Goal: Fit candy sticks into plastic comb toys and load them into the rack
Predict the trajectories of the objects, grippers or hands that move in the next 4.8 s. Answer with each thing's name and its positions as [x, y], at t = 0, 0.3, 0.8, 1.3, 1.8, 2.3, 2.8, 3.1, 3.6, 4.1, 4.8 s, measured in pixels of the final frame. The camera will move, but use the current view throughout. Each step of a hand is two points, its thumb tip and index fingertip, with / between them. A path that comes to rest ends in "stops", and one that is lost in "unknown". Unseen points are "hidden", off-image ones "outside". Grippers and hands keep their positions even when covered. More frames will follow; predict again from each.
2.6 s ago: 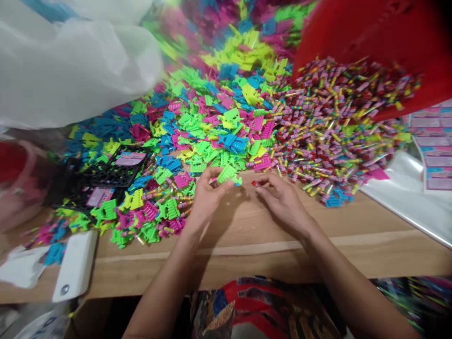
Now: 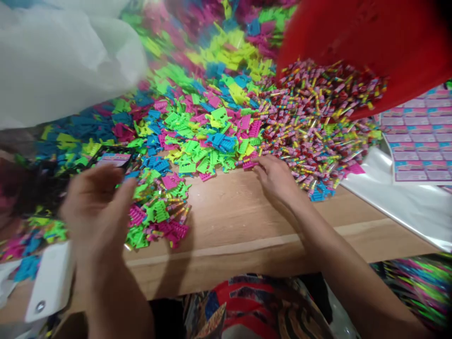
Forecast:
green plastic comb toy: hidden hidden [214, 178] [217, 181] [233, 190] [230, 190] [222, 191] [223, 193] stops
pink wrapped candy stick: hidden [258, 169] [255, 191] [251, 186] [245, 186] [243, 188] [242, 192] [240, 196] [241, 199] [241, 200] [237, 198]
left hand: [154, 179]/[142, 167] [208, 177]/[208, 172] [202, 180]/[208, 175] [219, 189]/[212, 182] [235, 191]/[228, 187] [234, 194]/[231, 190] [234, 194]/[223, 186] [236, 199]/[225, 189] [238, 201]/[229, 195] [238, 200]/[230, 195] [232, 198]/[225, 195]
right hand: [258, 165]/[251, 163] [259, 170]/[255, 166] [257, 190]/[255, 194] [252, 192]/[246, 184] [242, 190]/[236, 182] [240, 192]/[235, 185] [238, 196]/[234, 189] [238, 197]/[233, 194] [240, 199]/[235, 201] [241, 200]/[235, 201] [239, 199]/[230, 200]

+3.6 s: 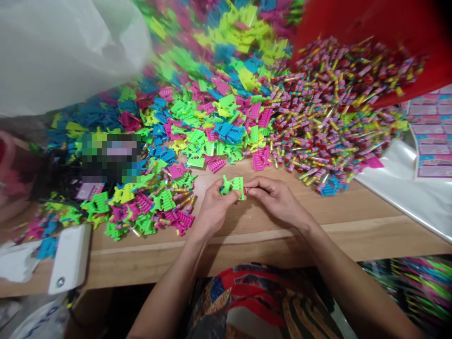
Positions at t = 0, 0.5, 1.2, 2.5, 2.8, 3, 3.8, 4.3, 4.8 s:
green plastic comb toy: [234, 186] [234, 188] [230, 187] [154, 181] hidden hidden hidden hidden hidden
pink wrapped candy stick: [248, 190] [248, 192] [244, 190] [181, 184] hidden hidden hidden hidden hidden
green plastic comb toy: [196, 162] [196, 162] [196, 162] [196, 162] [196, 162] [196, 162] [215, 181] [233, 188] [227, 187]
pink wrapped candy stick: hidden hidden hidden hidden hidden [283, 163] [269, 185] [245, 187] [243, 189]
left hand: [245, 192]/[235, 186] [246, 192]/[237, 187] [238, 190]/[231, 187] [185, 185]/[176, 185] unknown
right hand: [247, 191]/[242, 192] [248, 191]/[242, 193] [246, 191]/[236, 192] [270, 180]/[261, 172] [294, 168]/[288, 166] [287, 168]/[280, 168] [269, 187]/[264, 188] [243, 190]/[238, 184] [241, 191]/[235, 187]

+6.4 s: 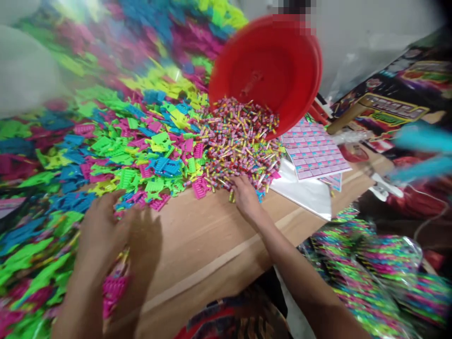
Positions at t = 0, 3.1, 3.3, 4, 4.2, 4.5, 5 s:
blue plastic comb toy: hidden hidden [202, 238] [198, 250] [198, 251] [196, 249] [48, 282]
pink wrapped candy stick: hidden [214, 230] [215, 235] [209, 250] [210, 251] [208, 251] hidden
right hand: [234, 187]/[226, 180] [214, 234]/[203, 230] [217, 237]/[210, 228] [211, 251]/[201, 248] [211, 250]/[204, 247] [210, 250]/[206, 254] [233, 215]/[229, 214]

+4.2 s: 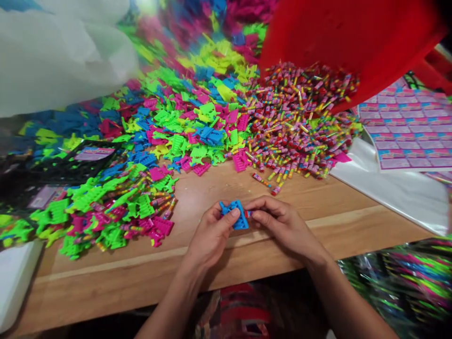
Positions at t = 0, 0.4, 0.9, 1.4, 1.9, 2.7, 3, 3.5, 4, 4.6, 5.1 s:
blue plastic comb toy: [235, 215] [233, 215] [124, 202] [140, 206] stops
green plastic comb toy: hidden hidden hidden hidden [217, 184] [225, 208] [231, 215] [223, 214] hidden hidden hidden
pink wrapped candy stick: hidden hidden [276, 191] [268, 196] [256, 194] [241, 207] [246, 214] [237, 217] hidden hidden hidden
pink plastic comb toy: [201, 168] [201, 168] [201, 168] [201, 168] [201, 168] [201, 168] [201, 168] [201, 168] [201, 168] [191, 177] [222, 199]
pink wrapped candy stick: hidden hidden hidden hidden hidden hidden hidden hidden [257, 175] [244, 187] [241, 200]
left hand: [244, 212]/[236, 211] [246, 212]/[237, 215] [203, 180]/[196, 174] [202, 166]/[201, 158] [225, 187]/[221, 188] [237, 206]/[228, 201] [243, 216]/[236, 211] [238, 212]/[230, 216] [136, 177]/[121, 159] [202, 178]/[202, 177] [227, 196]/[223, 194]
right hand: [251, 213]/[242, 211] [249, 214]/[243, 219] [278, 190]/[271, 190] [269, 198]/[263, 197] [256, 199]/[251, 194] [244, 208]/[233, 207] [248, 215]/[243, 214] [240, 216]/[234, 220] [260, 179]/[256, 180] [244, 191]/[238, 184] [237, 204]/[231, 201]

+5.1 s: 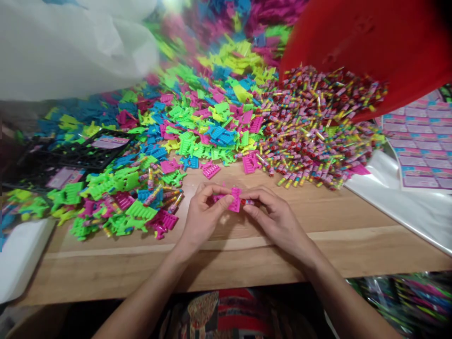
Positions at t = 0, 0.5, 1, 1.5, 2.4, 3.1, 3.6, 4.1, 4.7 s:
pink plastic comb toy: [230, 199] [230, 201] [231, 204] [233, 208] [229, 206] [233, 208] [230, 212] [148, 184] hidden
pink wrapped candy stick: [249, 202] [247, 202] [247, 205] [248, 210] [243, 209] [247, 209] [243, 215] hidden hidden
left hand: [235, 196]/[231, 193] [239, 199]/[230, 195] [241, 202]/[236, 198] [246, 206]/[239, 207] [236, 208]/[231, 212] [242, 206]/[235, 206] [239, 209]/[234, 215] [151, 169]/[131, 146] [212, 177]/[212, 170]
right hand: [245, 205]/[238, 201] [244, 207]/[239, 196] [246, 209]/[242, 203] [249, 212]/[240, 211] [249, 212]/[233, 208] [250, 211]/[238, 208] [245, 216]/[229, 214] [284, 179]/[280, 182] [282, 187]/[282, 180]

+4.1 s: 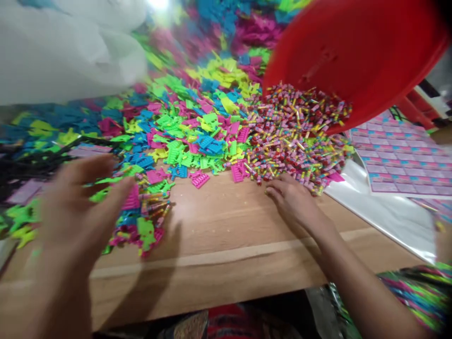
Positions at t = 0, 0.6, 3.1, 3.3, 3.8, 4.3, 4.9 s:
blue plastic comb toy: hidden hidden [213, 148] [213, 148] [213, 148] [224, 160] [234, 199]
small bunch of wrapped candy sticks: hidden [274, 192] [279, 185] [277, 184] [283, 184] [276, 188] [258, 202]
left hand: [135, 181]/[113, 157] [200, 187]/[200, 179] [197, 136]/[180, 131] [200, 144]/[185, 135] [203, 173]/[201, 159] [222, 169]/[215, 156] [234, 201]/[234, 196]
right hand: [270, 187]/[267, 190] [269, 195]/[268, 188] [279, 187]/[279, 181] [278, 188]/[276, 184] [280, 187]/[278, 183] [270, 191]/[269, 189] [251, 206]/[247, 201]

